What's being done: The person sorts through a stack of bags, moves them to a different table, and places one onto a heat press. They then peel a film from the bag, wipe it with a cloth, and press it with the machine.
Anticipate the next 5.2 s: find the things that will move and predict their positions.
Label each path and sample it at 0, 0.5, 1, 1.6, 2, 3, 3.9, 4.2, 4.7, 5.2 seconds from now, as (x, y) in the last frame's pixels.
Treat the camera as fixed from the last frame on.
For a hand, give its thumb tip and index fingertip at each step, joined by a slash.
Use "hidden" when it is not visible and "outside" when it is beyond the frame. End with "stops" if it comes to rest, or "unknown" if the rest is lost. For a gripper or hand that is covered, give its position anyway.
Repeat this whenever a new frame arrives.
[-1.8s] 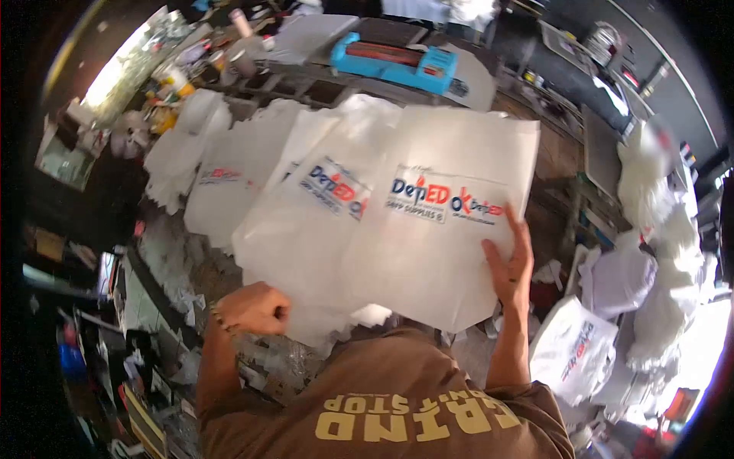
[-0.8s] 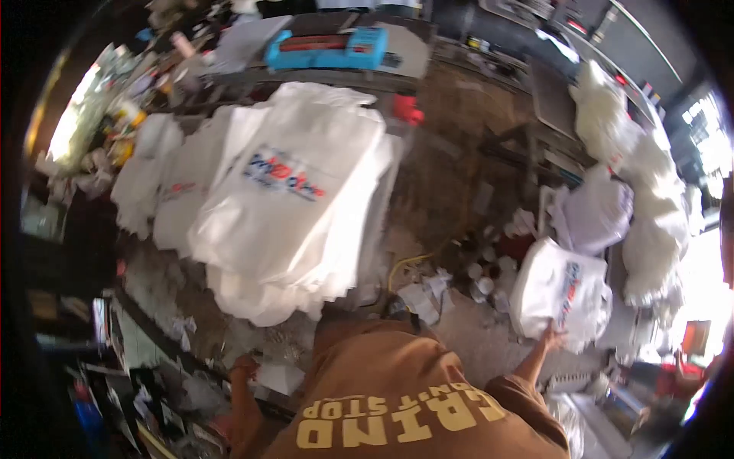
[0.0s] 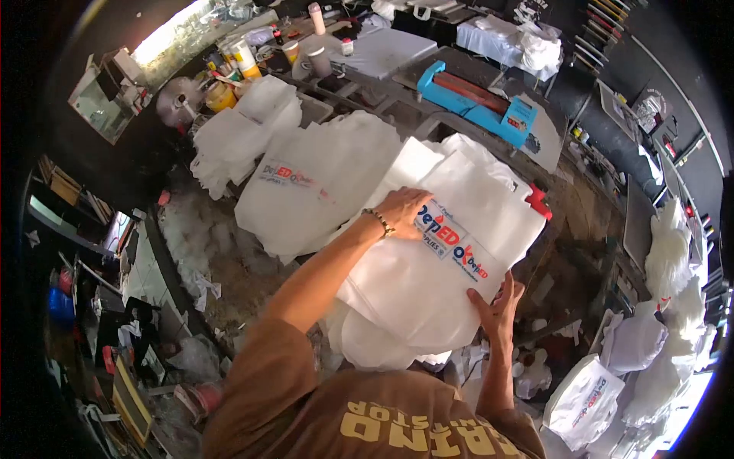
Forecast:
white printed tote bag: (430, 258) (445, 274) (450, 275) (468, 273) (475, 272) (583, 303) (599, 398) stops
white printed tote bag: hidden hidden hidden hidden hidden (445, 267) (480, 289) (490, 295) stops
clear transfer film: hidden hidden hidden hidden hidden hidden hidden (490, 282) (491, 278) (414, 293)
left hand: (417, 230)/(430, 192) (424, 243)/(437, 206) (419, 254)/(420, 228) (504, 261)/(512, 249) (462, 275)/(470, 275) (369, 302)/(370, 272) (436, 305)/(437, 272) (508, 283)/(520, 263) (510, 282)/(511, 281) (385, 342)/(388, 340)
right hand: (473, 290)/(510, 266) (496, 292)/(503, 264) (509, 281)/(514, 279) (522, 265)/(509, 260) (520, 265)/(514, 260) (600, 318)/(614, 303) (579, 369)/(583, 369) (528, 305)/(537, 284) (523, 299)/(529, 278) (517, 297)/(532, 270)

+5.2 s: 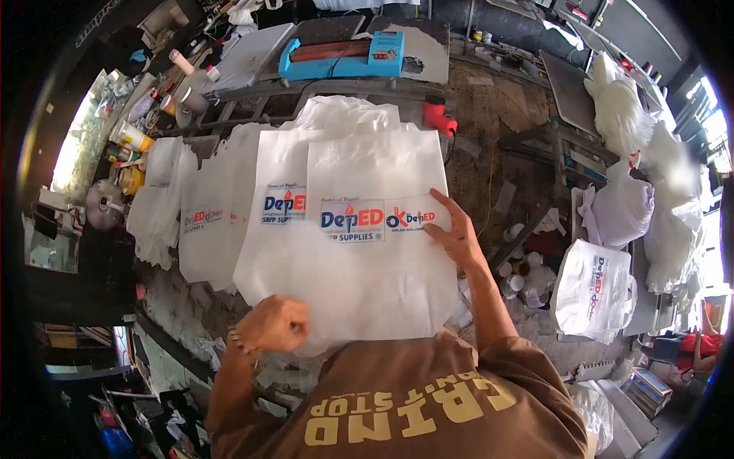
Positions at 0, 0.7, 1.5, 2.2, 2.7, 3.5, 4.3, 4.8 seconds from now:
white printed tote bag: (381, 235) (607, 282) (590, 291) (590, 291) (590, 291) (590, 291) hidden hidden
white printed tote bag: (279, 216) (279, 216) (324, 228) (326, 225) (329, 222) (320, 222) (618, 267) (593, 291)
clear transfer film: hidden hidden hidden (315, 210) (315, 210) (285, 228) hidden hidden
left hand: (302, 328)/(304, 326) (298, 244)/(299, 219) (359, 205)/(363, 173) (304, 241)/(306, 242) (342, 217)/(351, 173) (273, 263)/(282, 263) (237, 258)/(236, 231) (326, 247)/(328, 203)
right hand: (428, 225)/(432, 189) (601, 309)/(615, 317) (378, 234)/(390, 197) (371, 228)/(382, 193) (372, 236)/(385, 194) (369, 220)/(383, 186) (608, 300)/(620, 309) (583, 311)/(598, 320)

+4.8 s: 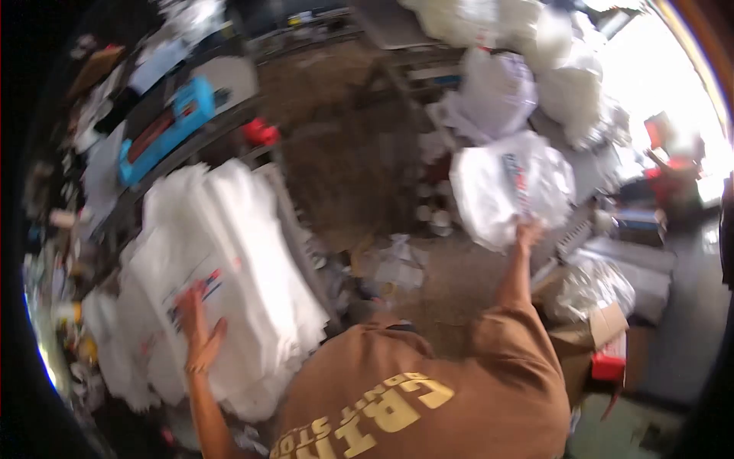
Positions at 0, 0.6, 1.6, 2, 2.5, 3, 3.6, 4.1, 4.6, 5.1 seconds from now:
white printed tote bag: (201, 298) (204, 305) (192, 313) (271, 234) (511, 187) (498, 198) (498, 198) (498, 198) (498, 198) hidden
white printed tote bag: hidden hidden hidden (204, 296) (204, 296) (223, 296) (232, 308) (235, 301) (258, 244) (518, 178)
clear transfer film: hidden (196, 294) (191, 387) hidden hidden hidden hidden hidden hidden hidden
clear transfer film: hidden hidden hidden hidden hidden hidden (218, 296) (214, 320) hidden hidden
left hand: (222, 320)/(196, 286) (219, 279)/(204, 248) (196, 424)/(194, 420) (203, 339)/(179, 306) (218, 319)/(195, 277) (227, 286)/(204, 257) (232, 258)/(227, 245) (232, 355)/(230, 357) (222, 440)/(208, 422) (223, 303)/(199, 269)
right hand: (514, 211)/(537, 209) (233, 299)/(219, 260) (232, 270)/(223, 243) (364, 206)/(359, 185) (521, 210)/(537, 208) (290, 240)/(291, 218) (259, 274)/(242, 249) (254, 268)/(244, 247) (297, 243)/(285, 198) (526, 203)/(547, 205)

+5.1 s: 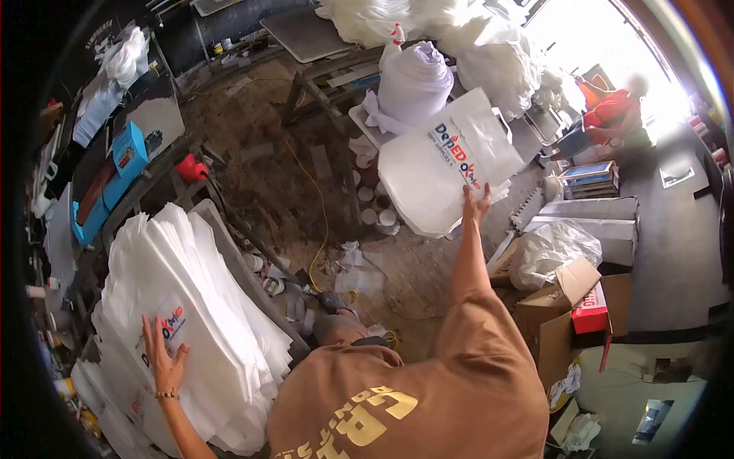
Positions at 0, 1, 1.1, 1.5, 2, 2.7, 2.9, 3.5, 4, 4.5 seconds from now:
white printed tote bag: (172, 333) (172, 333) (172, 333) (173, 353) (167, 358) (243, 225) (434, 177) (447, 176) hidden hidden
stack of white printed tote bags: hidden hidden hidden hidden hidden hidden hidden (450, 181) (449, 170) (476, 187)
clear transfer film: hidden (167, 338) (166, 338) (170, 354) (187, 431) hidden hidden hidden hidden hidden
left hand: (187, 344)/(158, 315) (169, 308)/(166, 303) (166, 319)/(165, 316) (181, 381)/(182, 378) outside (171, 291)/(146, 256) (343, 164)/(329, 129) (417, 151)/(406, 135) (418, 158)/(409, 151) (432, 173)/(429, 168)
right hand: (462, 184)/(484, 180) (201, 321)/(181, 290) (201, 319)/(181, 291) (197, 316)/(183, 301) (181, 315)/(170, 280) (351, 258)/(350, 225) (475, 218)/(485, 199) (452, 207)/(475, 212) (455, 196)/(470, 202) (485, 216)/(491, 202)

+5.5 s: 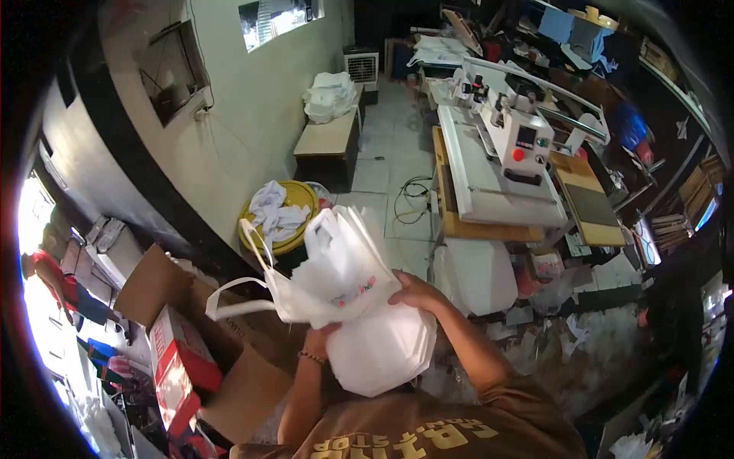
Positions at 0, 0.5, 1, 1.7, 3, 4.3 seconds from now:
stack of white printed tote bags: (356, 304) (346, 157) (353, 103) (330, 36) (325, 100) (322, 99)
left hand: (337, 319)/(336, 310) (342, 170)/(325, 149) (349, 111)/(348, 108) (317, 36)/(315, 37) (305, 89)/(299, 97) (298, 107)/(298, 115)
right hand: (387, 298)/(382, 269) (362, 160)/(354, 155) (368, 97)/(365, 91) (342, 46)/(342, 50) (354, 114)/(359, 111) (337, 95)/(343, 98)

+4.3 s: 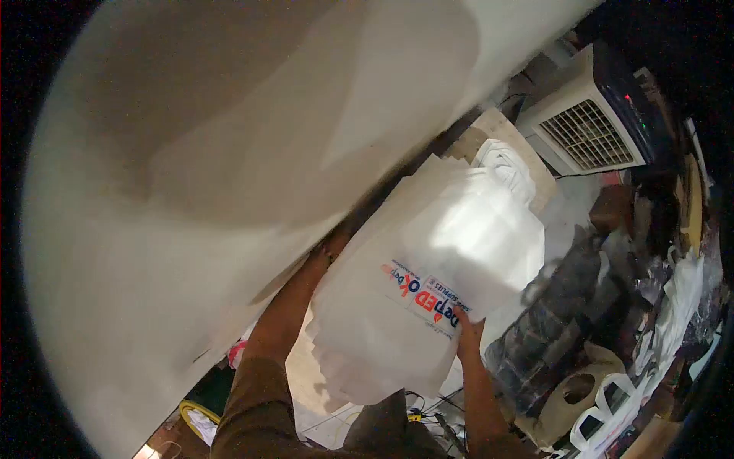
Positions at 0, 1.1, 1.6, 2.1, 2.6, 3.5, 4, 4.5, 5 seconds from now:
stack of white printed tote bags: (419, 281) (419, 280) (445, 293) stops
white cloth strip: hidden hidden (376, 222) (422, 275) (506, 356) (435, 313) (462, 343) (457, 305) (462, 278)
left hand: (348, 230)/(344, 226) (363, 224)/(364, 221) (373, 210)/(371, 208) (428, 262)/(406, 253) (514, 387)/(513, 382) (605, 363)/(582, 351) (433, 405)/(430, 397) (446, 308)/(454, 274) (421, 256)/(414, 251)
right hand: (457, 307)/(471, 297) (452, 306)/(464, 297) (467, 322)/(476, 313) (514, 356)/(511, 360) (511, 330)/(490, 353) (421, 317)/(421, 301) (475, 300)/(467, 282) (468, 322)/(475, 304) (498, 312)/(504, 305)

